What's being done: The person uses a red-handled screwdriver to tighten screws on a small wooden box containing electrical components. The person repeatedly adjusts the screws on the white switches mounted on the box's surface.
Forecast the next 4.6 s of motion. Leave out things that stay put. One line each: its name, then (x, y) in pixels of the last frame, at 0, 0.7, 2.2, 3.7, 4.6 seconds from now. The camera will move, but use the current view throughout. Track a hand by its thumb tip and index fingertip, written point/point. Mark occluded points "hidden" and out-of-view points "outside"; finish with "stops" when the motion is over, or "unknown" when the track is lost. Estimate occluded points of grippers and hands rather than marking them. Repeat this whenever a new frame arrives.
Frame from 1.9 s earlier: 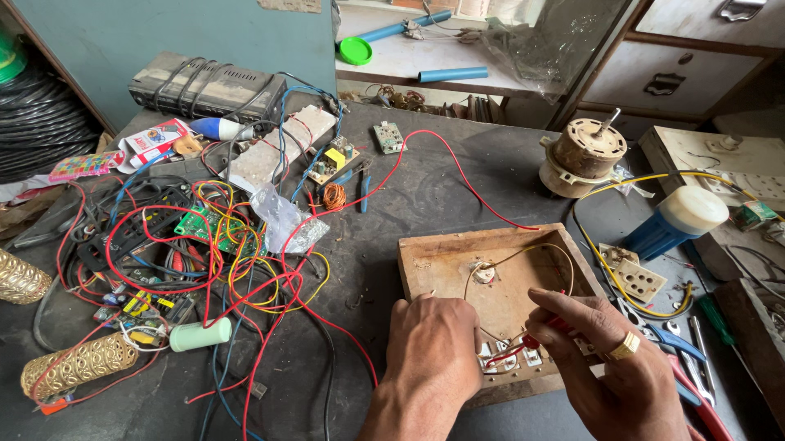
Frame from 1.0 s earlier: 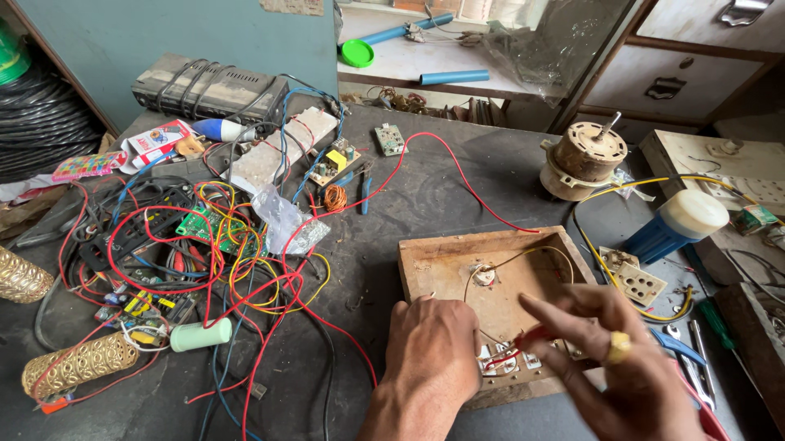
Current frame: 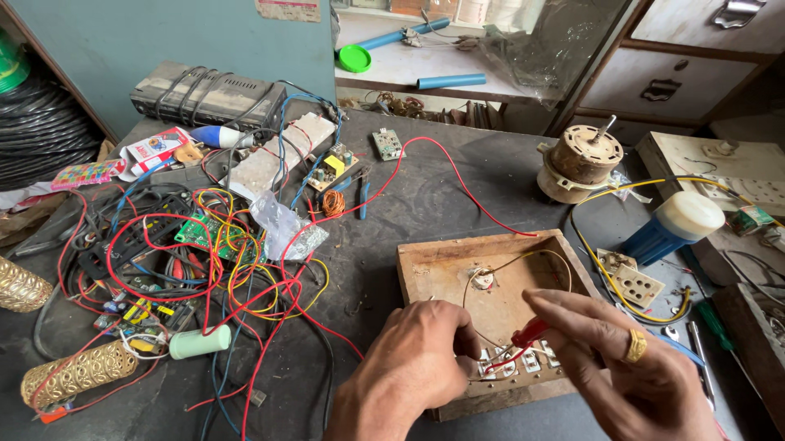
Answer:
red-handled screwdriver: (527, 333) hidden hidden (523, 365) (551, 358)
short red wire: (509, 359) (547, 315) (544, 313) (572, 330) (508, 375)
left hand: (460, 361)/(467, 353) (469, 364)/(474, 354) (465, 354)/(471, 344) (445, 350)/(451, 346) (447, 354)/(459, 345)
right hand: (563, 347)/(540, 310) (506, 381)/(487, 361) (523, 364)/(506, 337) (498, 376)/(507, 364) (516, 371)/(508, 359)

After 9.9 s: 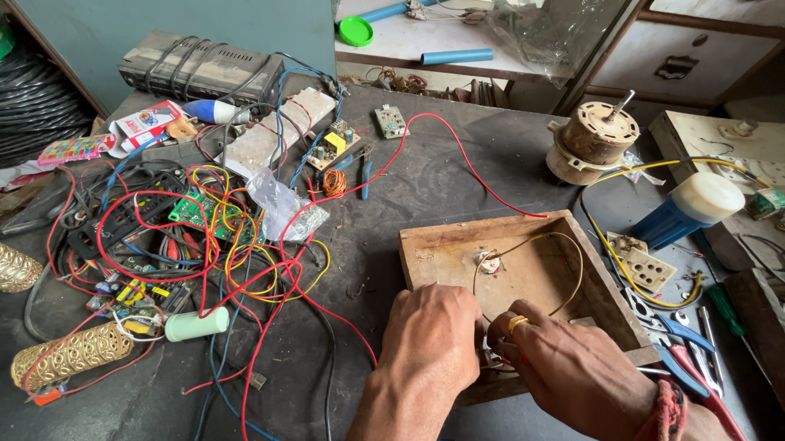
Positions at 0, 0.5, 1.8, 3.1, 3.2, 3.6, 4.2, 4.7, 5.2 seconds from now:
red-handled screwdriver: (524, 357) (524, 357) (551, 348) (546, 346) (540, 350) (560, 342) (561, 342) (563, 340) (544, 343)
left hand: (455, 343)/(463, 336) (452, 342)/(464, 333) (456, 347)/(465, 337) (467, 343)/(478, 336) (461, 343)/(476, 335) (454, 352)/(456, 347) (458, 354)/(458, 345) stops
right hand: (514, 358)/(505, 338) (514, 358)/(506, 337) (522, 352)/(522, 340) (508, 352)/(496, 336) (519, 355)/(494, 340) (527, 345)/(517, 333) (528, 349)/(514, 336) (524, 345)/(513, 332) (504, 354)/(498, 343)

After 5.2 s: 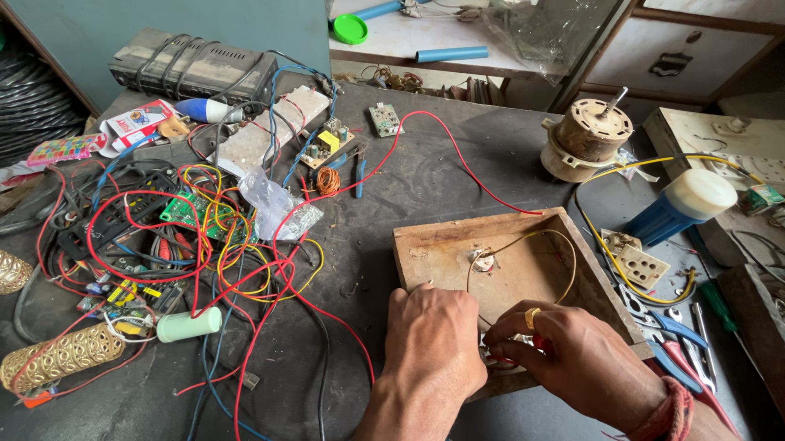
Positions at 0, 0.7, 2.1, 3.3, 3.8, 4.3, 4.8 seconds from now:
red-handled screwdriver: (538, 342) (538, 332) (529, 345) (530, 343) (525, 344) (627, 227) (590, 266)
short red wire: (505, 363) (501, 363) (499, 363) hidden hidden (521, 360) (521, 360)
left hand: (457, 357)/(452, 341) (458, 351)/(455, 336) (458, 352)/(455, 337) (459, 349)/(459, 336) (458, 346)/(459, 332) (460, 335)/(465, 327) (460, 345)/(460, 330)
right hand: (499, 353)/(493, 342) (493, 354)/(479, 320) (511, 355)/(494, 338) (493, 358)/(495, 343) (493, 358)/(492, 343) (604, 249)/(590, 213) (562, 270)/(559, 248)

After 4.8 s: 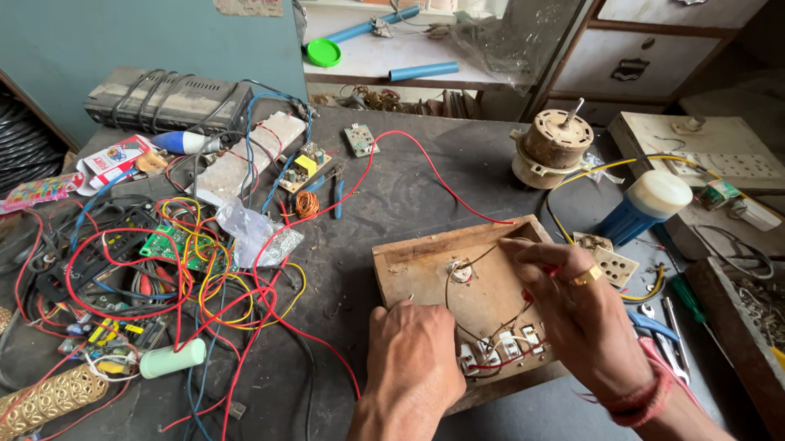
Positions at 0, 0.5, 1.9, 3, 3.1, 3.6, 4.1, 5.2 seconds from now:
red-handled screwdriver: (551, 272) (640, 254) (491, 327) (488, 333) (484, 339) (493, 351) (494, 352) (505, 350)
left hand: (438, 357)/(438, 341) (442, 357)/(448, 354) (443, 355)/(440, 353) (436, 358)/(437, 355) (436, 357)/(439, 353) (442, 356)/(447, 355) (443, 360)/(448, 359) (444, 361)/(454, 366)
right hand: (526, 278)/(521, 257) (593, 297)/(630, 249) (492, 344)/(481, 305) (482, 342)/(476, 291) (497, 342)/(480, 296) (500, 345)/(482, 301) (500, 349)/(487, 303) (501, 345)/(496, 298)

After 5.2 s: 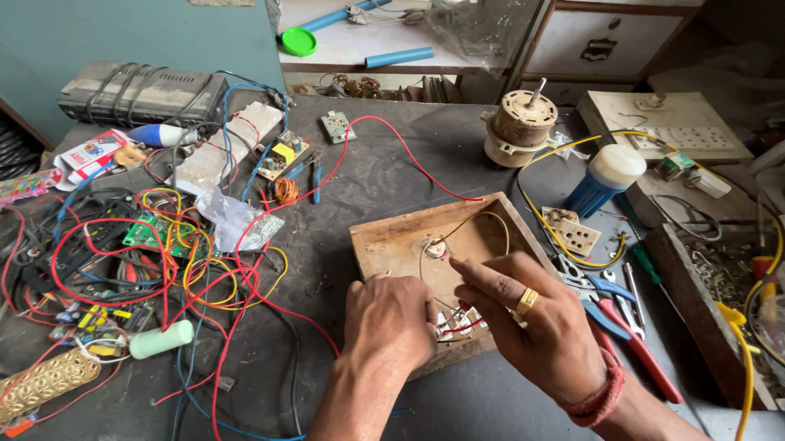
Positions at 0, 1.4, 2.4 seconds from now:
red-handled screwdriver: (466, 303) hidden (574, 306)
short red wire: (466, 327) (466, 327) (428, 291)
left hand: (419, 325)/(429, 327) (422, 317)/(429, 322) (436, 299)/(432, 288)
right hand: (464, 300)/(456, 256) (465, 308)/(453, 267) (547, 344)/(552, 320)

